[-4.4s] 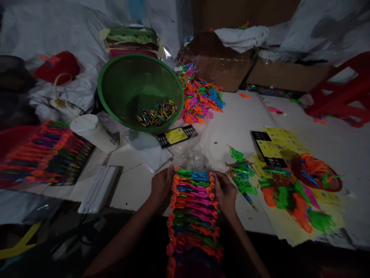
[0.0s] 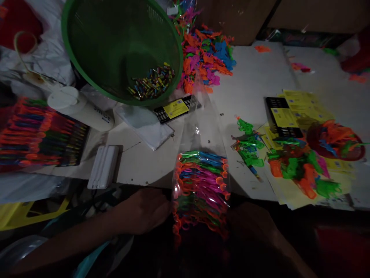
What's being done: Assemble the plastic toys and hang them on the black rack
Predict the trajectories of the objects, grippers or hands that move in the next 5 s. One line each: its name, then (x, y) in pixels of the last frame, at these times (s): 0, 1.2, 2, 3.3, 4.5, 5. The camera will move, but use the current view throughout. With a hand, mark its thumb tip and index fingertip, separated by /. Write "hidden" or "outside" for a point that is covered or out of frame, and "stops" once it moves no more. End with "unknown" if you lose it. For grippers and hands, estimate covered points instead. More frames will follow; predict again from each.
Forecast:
rack filled with colorful toys: (201, 197) (216, 194) (221, 171) hidden outside outside
clear plastic bag: (201, 135) (217, 132) (220, 145) hidden outside outside
left hand: (169, 209)/(167, 211) (184, 245)/(176, 245) (189, 153)/(170, 164) unknown
right hand: (231, 216)/(229, 219) (239, 239)/(237, 244) (276, 169)/(278, 178) unknown

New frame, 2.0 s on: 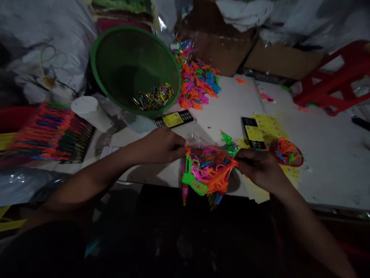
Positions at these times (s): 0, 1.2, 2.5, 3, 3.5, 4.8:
rack filled with colorful toys: (207, 171) outside (5, 69) outside outside (65, 139)
clear plastic bag: (207, 151) (4, 187) outside outside outside (65, 142)

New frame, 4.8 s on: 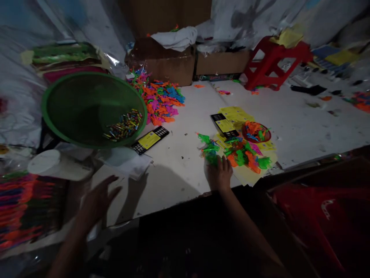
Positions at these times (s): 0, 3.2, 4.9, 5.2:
handful of small colorful cylinders: hidden (115, 126) hidden (171, 168)
green plastic toy gun: (212, 158) (186, 160) stops
right hand: (210, 166)/(215, 157) (215, 158)/(211, 155) (181, 176)/(183, 177) (174, 180)/(176, 179)

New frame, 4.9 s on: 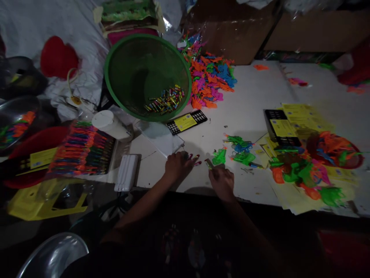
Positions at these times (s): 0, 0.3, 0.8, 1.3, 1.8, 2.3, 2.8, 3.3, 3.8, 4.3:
handful of small colorful cylinders: hidden (199, 157) (194, 156) (189, 163) (185, 171) (175, 167) (181, 161) (182, 161) (179, 154) (192, 165)
green plastic toy gun: (219, 158) (219, 158) (219, 158) (219, 158) (219, 158) (219, 158) (219, 154) (228, 155) (228, 155) (212, 156)
green plastic toy gun: (234, 140) (234, 140) (234, 140) (234, 140) (234, 140) (234, 140) (234, 140) (235, 138) (236, 142) (226, 152)
right hand: (209, 170)/(211, 172) (200, 171)/(202, 170) (196, 167)/(197, 168) (203, 145)/(201, 145) (189, 163)/(186, 164) (186, 146)/(186, 146) (211, 160)/(211, 151) (231, 142)/(229, 135) (234, 141)/(237, 134) (212, 153)/(210, 154)

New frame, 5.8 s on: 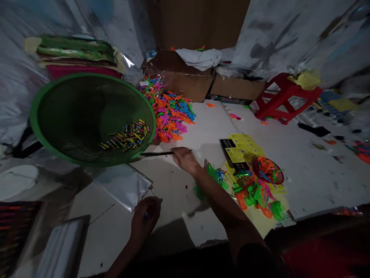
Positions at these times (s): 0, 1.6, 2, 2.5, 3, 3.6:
handful of small colorful cylinders: (147, 213) (134, 234) (138, 248) (158, 242) (150, 243) (157, 231)
black rack with yellow label: (162, 154) (234, 150) stops
bunch of colorful toy guns: (168, 131) (154, 185) stops
pink plastic toy gun: hidden (171, 193) (170, 197) (184, 234) (188, 219) (181, 243)
left hand: (157, 208)/(156, 202) (146, 230)/(144, 222) (153, 245)/(151, 237) (172, 241)/(167, 233) (165, 239)/(159, 231) (176, 233)/(166, 224)
right hand: (174, 155)/(171, 149) (176, 188)/(178, 177) (173, 218)/(173, 198) (187, 242)/(183, 222) (183, 223)/(184, 221) (182, 235)/(181, 242)

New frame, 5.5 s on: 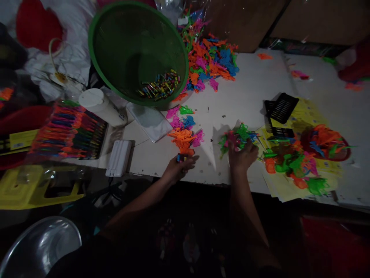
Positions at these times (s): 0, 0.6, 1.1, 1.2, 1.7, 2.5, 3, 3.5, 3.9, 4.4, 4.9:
handful of small colorful cylinders: (182, 158) (179, 160) (186, 161) (187, 162) (187, 166) (191, 161) (186, 160) (165, 158) (171, 145) (183, 158) (188, 161)
pink plastic toy gun: (198, 138) (209, 145) (208, 159) (206, 159) (207, 160) (209, 161) (290, 154) (277, 152) stops
orange plastic toy gun: hidden hidden hidden hidden hidden hidden (187, 148) (185, 149) (200, 144) (201, 155) (208, 153)
left hand: (195, 161)/(192, 157) (190, 158)/(188, 155) (201, 164)/(195, 159) (202, 165)/(196, 161) (200, 168)/(198, 161) (205, 166)/(197, 166) (199, 163)/(193, 161) (177, 157)/(175, 156) (183, 144)/(183, 142) (198, 159)/(191, 158) (202, 163)/(196, 158)
right hand: (226, 141)/(230, 139) (212, 142)/(215, 146) (205, 154)/(204, 155) (203, 155)/(202, 156) (202, 158)/(203, 161) (206, 163)/(200, 164) (288, 153)/(284, 153) (184, 152)/(187, 152) (204, 145)/(205, 151) (199, 161)/(200, 160) (202, 154)/(199, 155)

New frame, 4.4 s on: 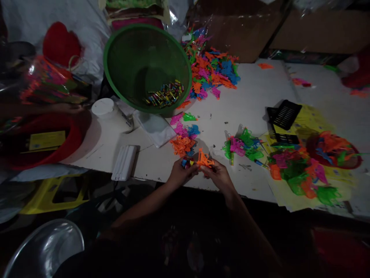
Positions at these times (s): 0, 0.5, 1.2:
handful of small colorful cylinders: (186, 163) (191, 166) (179, 156)
orange plastic toy gun: (204, 161) (211, 158) (233, 147)
left hand: (201, 164)/(194, 163) (205, 169)/(199, 164) (187, 157)/(184, 153)
right hand: (202, 166)/(203, 165) (205, 159)/(202, 160) (226, 151)/(229, 150)

